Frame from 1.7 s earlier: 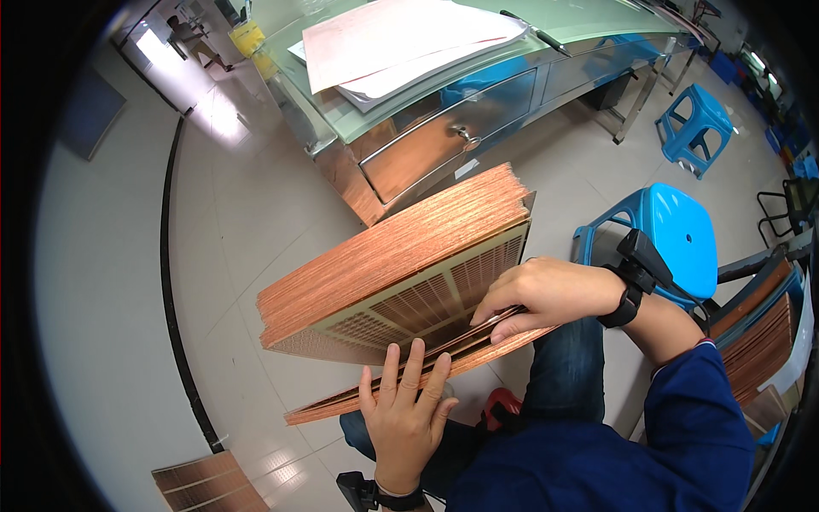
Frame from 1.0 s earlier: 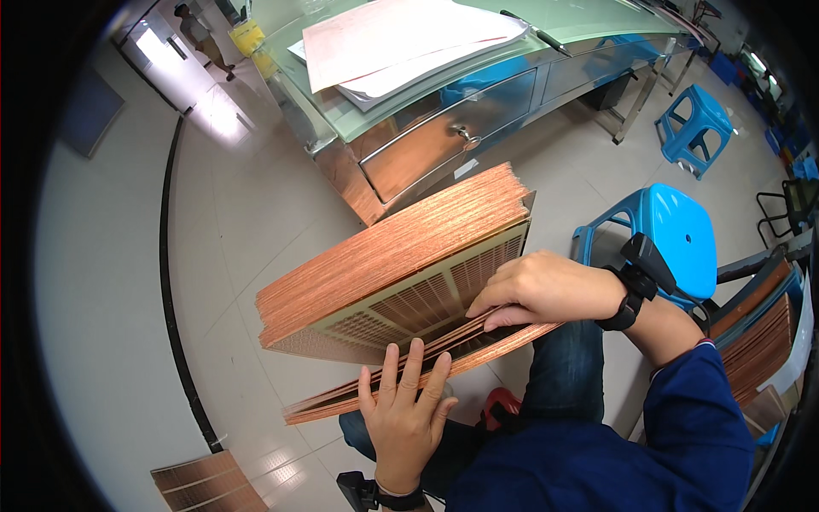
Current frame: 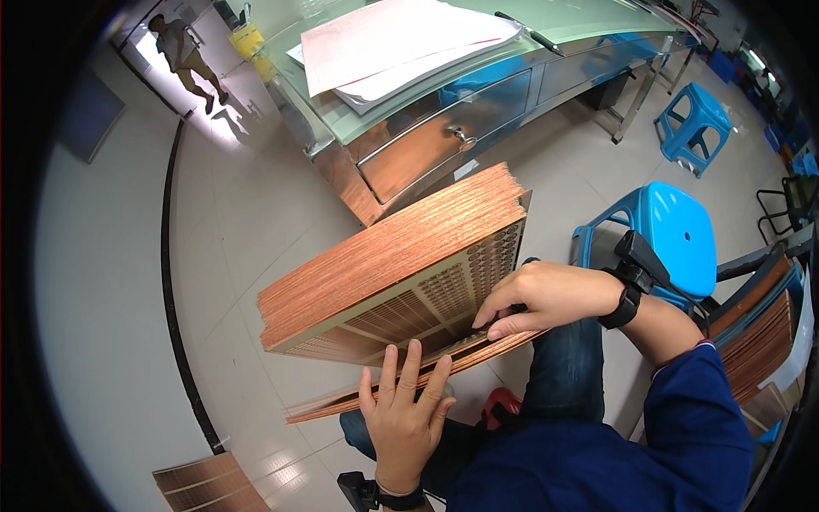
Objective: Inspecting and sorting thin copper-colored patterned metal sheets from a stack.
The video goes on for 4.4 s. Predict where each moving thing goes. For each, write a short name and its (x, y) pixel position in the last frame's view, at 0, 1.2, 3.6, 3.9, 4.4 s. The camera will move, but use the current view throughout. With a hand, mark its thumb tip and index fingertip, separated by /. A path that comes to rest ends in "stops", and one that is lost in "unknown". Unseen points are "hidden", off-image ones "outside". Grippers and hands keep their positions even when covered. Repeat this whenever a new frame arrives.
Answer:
bunch of copper patterned sheets: (422, 375) (423, 359) (427, 370) (427, 372) (417, 331)
right hand: (493, 339)/(483, 324) (479, 313)/(472, 295) (505, 346)/(490, 327) (501, 342)/(487, 325) (515, 270)/(503, 250)

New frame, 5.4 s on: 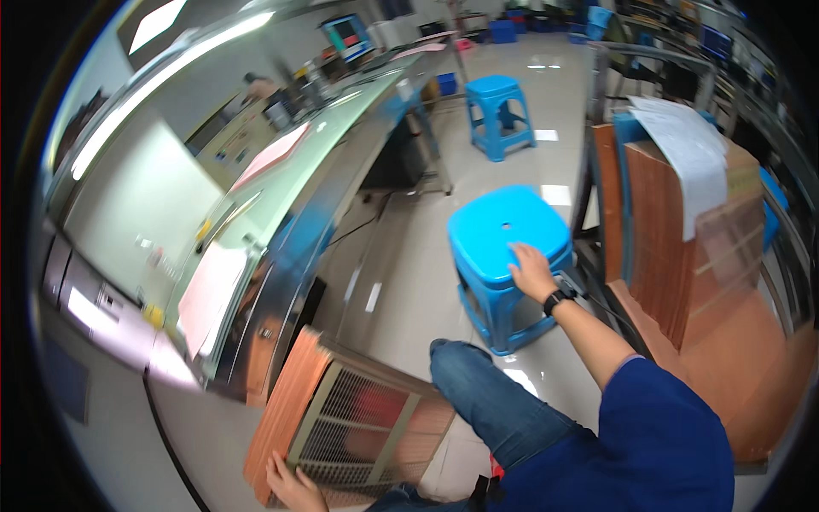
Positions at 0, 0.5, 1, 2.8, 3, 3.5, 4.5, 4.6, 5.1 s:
bunch of copper patterned sheets: (371, 429) (380, 396) (387, 377) (348, 453) (343, 453) (351, 453) (440, 398) (454, 391) (478, 377)
blue plastic stool: (508, 246) (503, 248) (499, 247) (491, 242) stops
left hand: (295, 472)/(271, 454) (290, 467)/(271, 459) (286, 466)/(274, 461) (276, 505)/(280, 504) outside/(290, 508) outside (423, 463)/(433, 466) (441, 462)/(450, 467) (458, 467)/(472, 474)
right hand: (509, 265)/(508, 248) (490, 261)/(490, 244) (488, 249)/(489, 234) (443, 367)/(422, 346) (414, 400)/(384, 382) (373, 458)/(336, 449) (441, 324)/(442, 338) (436, 334)/(437, 342) (420, 318)/(422, 345)

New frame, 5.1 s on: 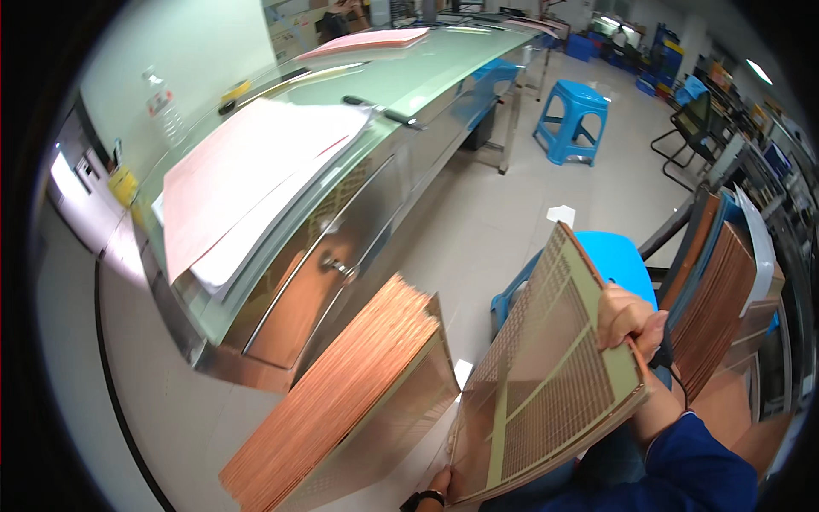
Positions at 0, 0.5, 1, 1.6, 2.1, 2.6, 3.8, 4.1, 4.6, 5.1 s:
bunch of copper patterned sheets: (544, 378) (611, 352) (636, 343) (598, 353) (593, 353) (598, 356) hidden hidden hidden hidden
copper patterned sheet: hidden hidden hidden hidden hidden hidden (625, 358) (634, 351) (644, 349) (649, 348)
left hand: (447, 461)/(457, 470) (442, 449)/(455, 454) (448, 402)/(463, 402) (431, 393)/(429, 395) (420, 388)/(429, 393) (436, 395)/(445, 404) (414, 417)/(425, 416) (412, 405)/(424, 407) (426, 407)/(427, 399) (408, 392)/(411, 379)
right hand: (669, 316)/(614, 342) (799, 292)/(756, 323) (753, 339)/(745, 347) (699, 369)/(694, 359) (700, 399)/(693, 386) (684, 377)/(690, 360) (722, 365)/(716, 360) (730, 371)/(724, 364) (734, 378)/(725, 366) (737, 364)/(730, 346)

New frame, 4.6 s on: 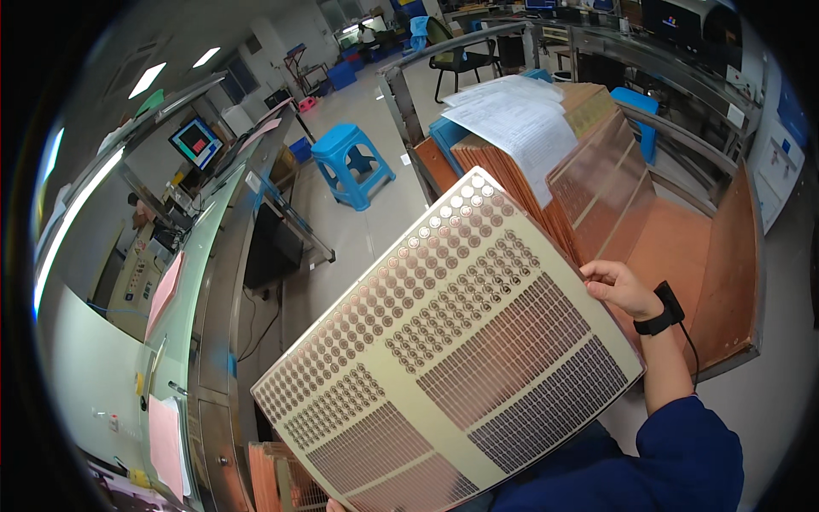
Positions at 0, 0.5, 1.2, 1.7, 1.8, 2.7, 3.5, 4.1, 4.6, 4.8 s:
copper patterned sheet: (429, 371) (430, 374) (339, 320) (452, 374) (465, 379) (434, 396) (436, 356) (419, 350) (427, 358) (430, 358)
left hand: (333, 499)/(340, 492) (315, 497)/(321, 487) (262, 488)/(258, 469) (311, 469)/(311, 446) (319, 465)/(320, 443) (318, 478)/(313, 463) (318, 478)/(315, 464) (322, 487)/(312, 469) (324, 485)/(314, 465) (328, 477)/(319, 458)
right hand: (587, 287)/(572, 280) (579, 271)/(559, 256) (596, 159)/(580, 139) (578, 195)/(555, 193) (589, 205)/(564, 204) (610, 253)/(595, 231) (610, 274)/(597, 246) (632, 259)/(615, 252) (634, 257)/(623, 254) (639, 256)/(626, 253)

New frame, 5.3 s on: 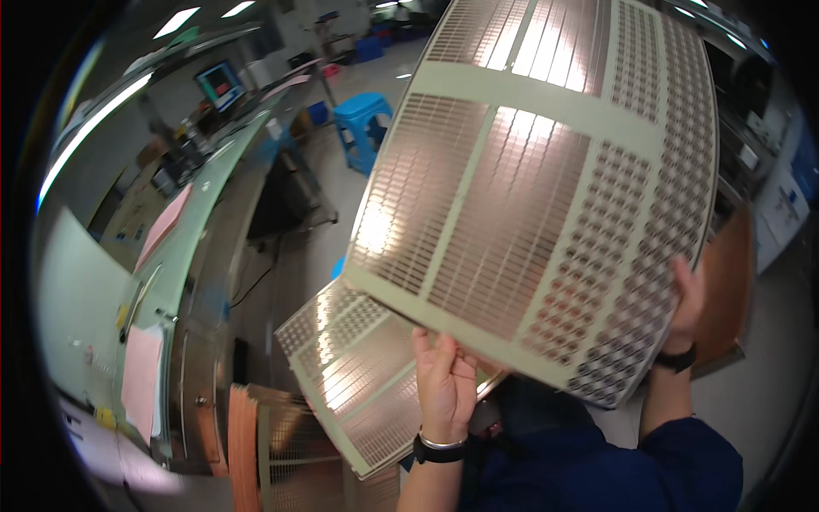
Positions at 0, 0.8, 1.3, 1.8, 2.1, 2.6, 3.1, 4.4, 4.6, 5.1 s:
bunch of copper patterned sheets: (358, 378) (442, 328) (431, 328) (431, 330) (424, 330) (420, 334) (420, 333) (427, 334) (425, 335) hidden
copper patterned sheet: (544, 160) (680, 255) (622, 202) (598, 204) (597, 204) (601, 188) stops
left hand: (436, 337)/(424, 312) (369, 407)/(373, 397) (371, 424)/(371, 414) (392, 425)/(386, 411) (384, 426)/(378, 414) (337, 450)/(345, 450) (319, 444)/(326, 445) (298, 439)/(308, 439) (305, 443)/(313, 442) (302, 448)/(314, 442)
right hand: (681, 260)/(674, 228) (724, 199)/(720, 198) (600, 249)/(608, 238) (608, 257)/(617, 251) (610, 259)/(617, 251) (574, 278)/(570, 267) (567, 283)/(562, 276) (557, 284)/(553, 269) (561, 281)/(557, 266) (565, 260)/(557, 252)

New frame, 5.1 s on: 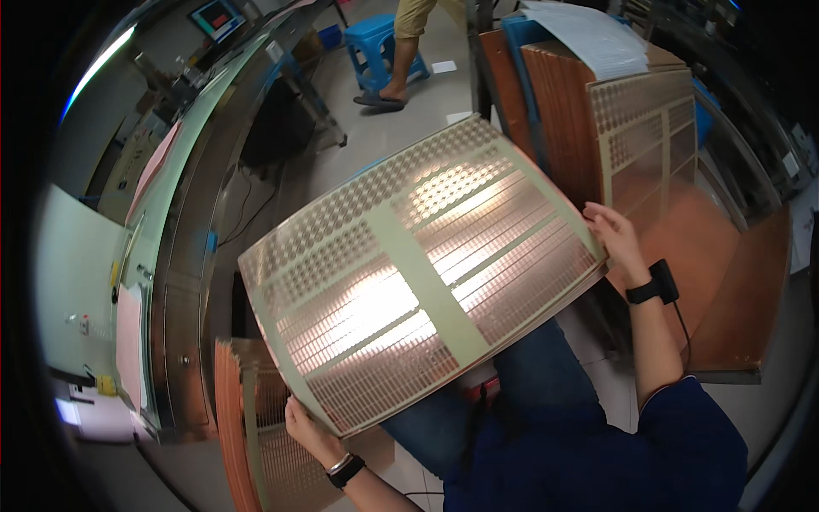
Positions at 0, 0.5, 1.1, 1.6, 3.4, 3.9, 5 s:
copper patterned sheet: (422, 275) (426, 274) (419, 262) (396, 220) (436, 220) (410, 149) (459, 245)
left hand: (288, 397)/(301, 390) (287, 411)/(302, 401) (286, 412)/(303, 408) (220, 392)/(229, 388) (324, 375)/(323, 344) (318, 387)/(326, 346) (284, 389)/(295, 371)
right hand: (596, 216)/(588, 204) (626, 197)/(612, 190) (628, 202)/(612, 200) (675, 155)/(659, 131) (639, 177)/(600, 166) (583, 210)/(562, 184) (711, 210)/(689, 181)

